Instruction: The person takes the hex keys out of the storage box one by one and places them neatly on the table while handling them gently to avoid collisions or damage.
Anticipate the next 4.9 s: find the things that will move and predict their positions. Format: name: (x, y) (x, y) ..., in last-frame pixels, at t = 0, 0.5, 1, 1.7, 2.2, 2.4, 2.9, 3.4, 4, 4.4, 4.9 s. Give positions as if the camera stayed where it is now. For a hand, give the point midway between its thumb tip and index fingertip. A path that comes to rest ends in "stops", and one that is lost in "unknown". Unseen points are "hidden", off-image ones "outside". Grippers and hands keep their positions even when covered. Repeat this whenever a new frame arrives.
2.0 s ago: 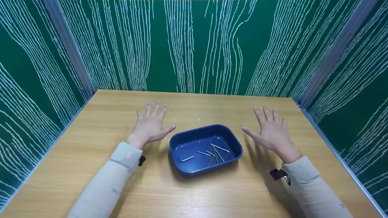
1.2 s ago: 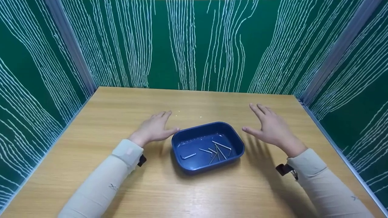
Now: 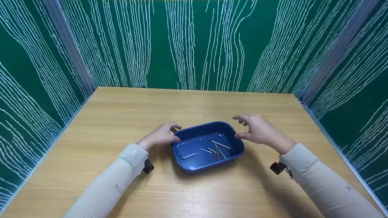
long brass-colored hex key: (222, 145) (222, 145) (222, 145) (222, 145) (222, 145) (222, 145) (216, 142) (213, 142) hidden hidden hidden
right hand: (242, 126) (237, 131) (232, 133) (228, 139) (226, 141) (225, 141) (226, 141) (223, 142) (221, 139) (222, 137) (223, 134)

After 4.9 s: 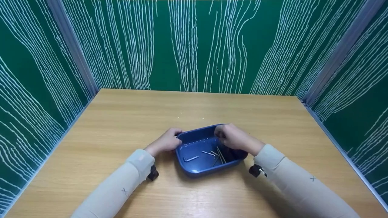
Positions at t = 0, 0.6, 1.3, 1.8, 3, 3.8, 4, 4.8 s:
long brass-colored hex key: hidden hidden (232, 128) (236, 127) (235, 124) (239, 121) (240, 120) (244, 119)
right hand: (226, 136) (230, 130) (236, 125) (238, 127) (243, 125) (249, 122) (250, 122) (255, 122)

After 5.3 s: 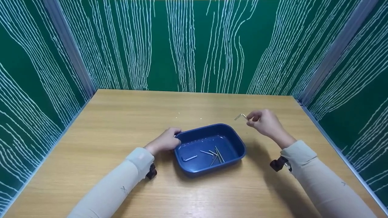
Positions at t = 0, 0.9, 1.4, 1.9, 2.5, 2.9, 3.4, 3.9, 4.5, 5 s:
long brass-colored hex key: (245, 117) (257, 116) (262, 115) (270, 116) (275, 117) (277, 118) (279, 121) (284, 123) (285, 127) (284, 129)
right hand: (255, 120) (263, 118) (269, 118) (276, 118) (281, 119) (283, 120) (285, 123) (289, 126) (290, 131) (289, 134)

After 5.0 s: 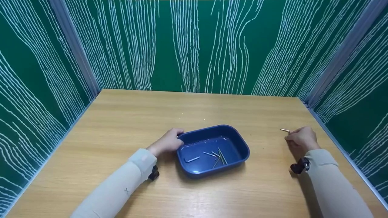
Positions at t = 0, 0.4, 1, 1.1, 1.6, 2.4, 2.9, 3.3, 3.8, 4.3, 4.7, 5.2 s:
right hand: (294, 137) (294, 137) (294, 129) (292, 128) (285, 124) (271, 121) (261, 122) (256, 124) (249, 129) (242, 134) (238, 139) (234, 144)

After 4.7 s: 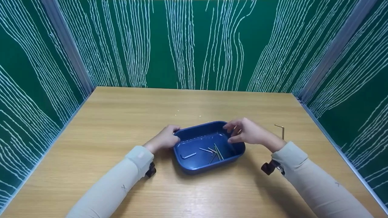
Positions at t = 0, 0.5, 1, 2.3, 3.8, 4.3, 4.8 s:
long brass-colored hex key: (219, 151) (219, 151) (219, 151) (215, 148) (211, 147) stops
right hand: (234, 134) (230, 139) (227, 143) (224, 147) (224, 143) stops

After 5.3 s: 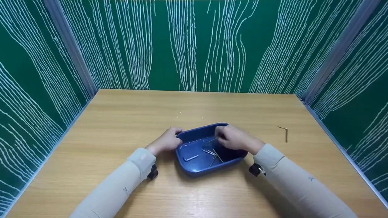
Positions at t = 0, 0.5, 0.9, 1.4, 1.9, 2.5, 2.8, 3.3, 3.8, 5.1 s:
long brass-colored hex key: (213, 140) (214, 138) (217, 135) (219, 129) (228, 131) (236, 127) (239, 125) (244, 123) (248, 122) (263, 118)
right hand: (225, 137) (224, 133) (226, 133) (226, 132) (230, 127) (237, 122) (241, 120) (247, 115) (251, 114) (267, 108)

